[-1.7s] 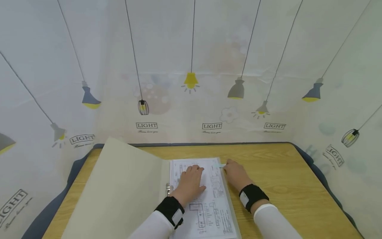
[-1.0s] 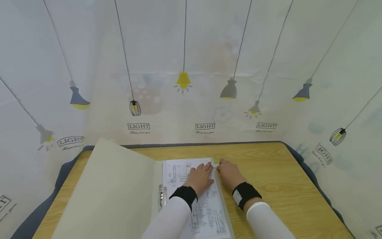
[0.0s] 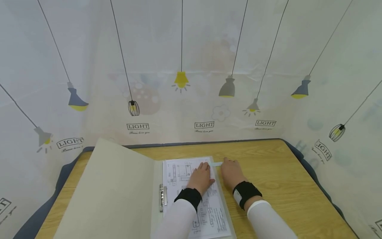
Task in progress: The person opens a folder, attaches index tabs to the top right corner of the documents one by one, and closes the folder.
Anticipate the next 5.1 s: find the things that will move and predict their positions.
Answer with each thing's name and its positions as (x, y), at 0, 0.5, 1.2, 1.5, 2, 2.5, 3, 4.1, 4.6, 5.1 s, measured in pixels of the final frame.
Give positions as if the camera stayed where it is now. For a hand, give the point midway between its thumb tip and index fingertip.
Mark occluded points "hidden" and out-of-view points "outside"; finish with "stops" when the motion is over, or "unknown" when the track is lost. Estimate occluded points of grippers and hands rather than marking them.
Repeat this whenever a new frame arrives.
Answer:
left hand: (211, 170) (207, 171) (171, 178) (168, 181) (166, 185) (167, 185) (167, 184) (167, 184) (167, 184) (191, 191)
right hand: (223, 168) (224, 168) (224, 167) (224, 167) (224, 167) (223, 166) (223, 163) (222, 187) stops

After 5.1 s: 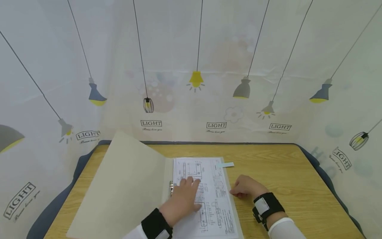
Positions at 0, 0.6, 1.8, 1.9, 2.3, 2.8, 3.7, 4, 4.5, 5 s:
light blue index tab: (226, 165) (226, 165) hidden hidden (128, 150) (126, 159) stops
printed technical drawing sheet: (202, 196) (202, 195) (165, 194) (163, 192) (150, 191) (150, 194) stops
left hand: (200, 190) (214, 222) (160, 203) (156, 207) (136, 219) (130, 226) (131, 229) (130, 229) (151, 215) (204, 203)

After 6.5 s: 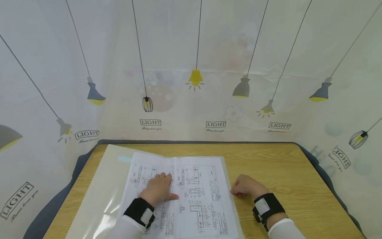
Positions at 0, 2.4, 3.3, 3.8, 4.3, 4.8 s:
left hand: (177, 185) (177, 186) (198, 205) stops

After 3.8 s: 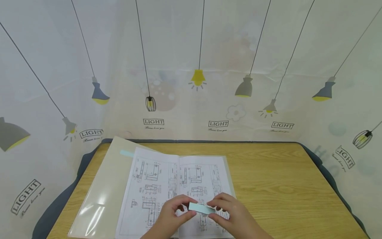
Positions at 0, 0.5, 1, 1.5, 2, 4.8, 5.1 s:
pad of light blue index tabs: (202, 208) (202, 209) (202, 213) (205, 215) (206, 218) hidden hidden
light blue index tab: hidden hidden (202, 210) (203, 210) (203, 209) (217, 190) (220, 190)
left hand: (197, 202) (196, 202) (198, 204) (200, 207) (201, 208) (204, 235) (200, 208)
right hand: (206, 207) (208, 208) (209, 204) (209, 203) (209, 199) (220, 190) (223, 188)

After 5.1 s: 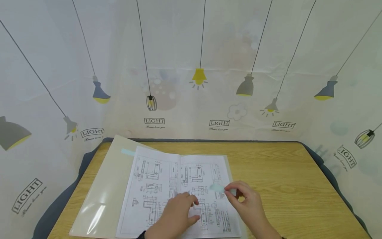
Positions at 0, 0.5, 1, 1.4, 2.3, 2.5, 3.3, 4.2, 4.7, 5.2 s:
light blue index tab: (221, 189) (222, 190) (222, 189) (223, 184) (223, 161) stops
left hand: (200, 207) (186, 180) (183, 184) stops
right hand: (224, 187) (225, 187) (224, 187) (224, 178) (225, 156) (225, 157) stops

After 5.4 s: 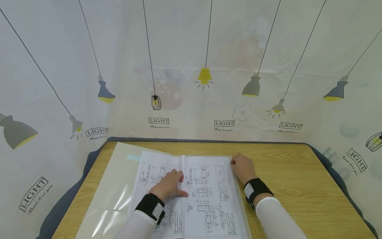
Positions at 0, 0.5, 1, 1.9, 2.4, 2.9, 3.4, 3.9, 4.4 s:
left hand: (186, 186) (187, 186) (193, 184) (229, 170) (230, 170) (230, 170) (229, 170) (229, 170) (212, 171)
right hand: (231, 161) (235, 163) (235, 165) (235, 164) (235, 164) (235, 163) (233, 164) (241, 165) (241, 165)

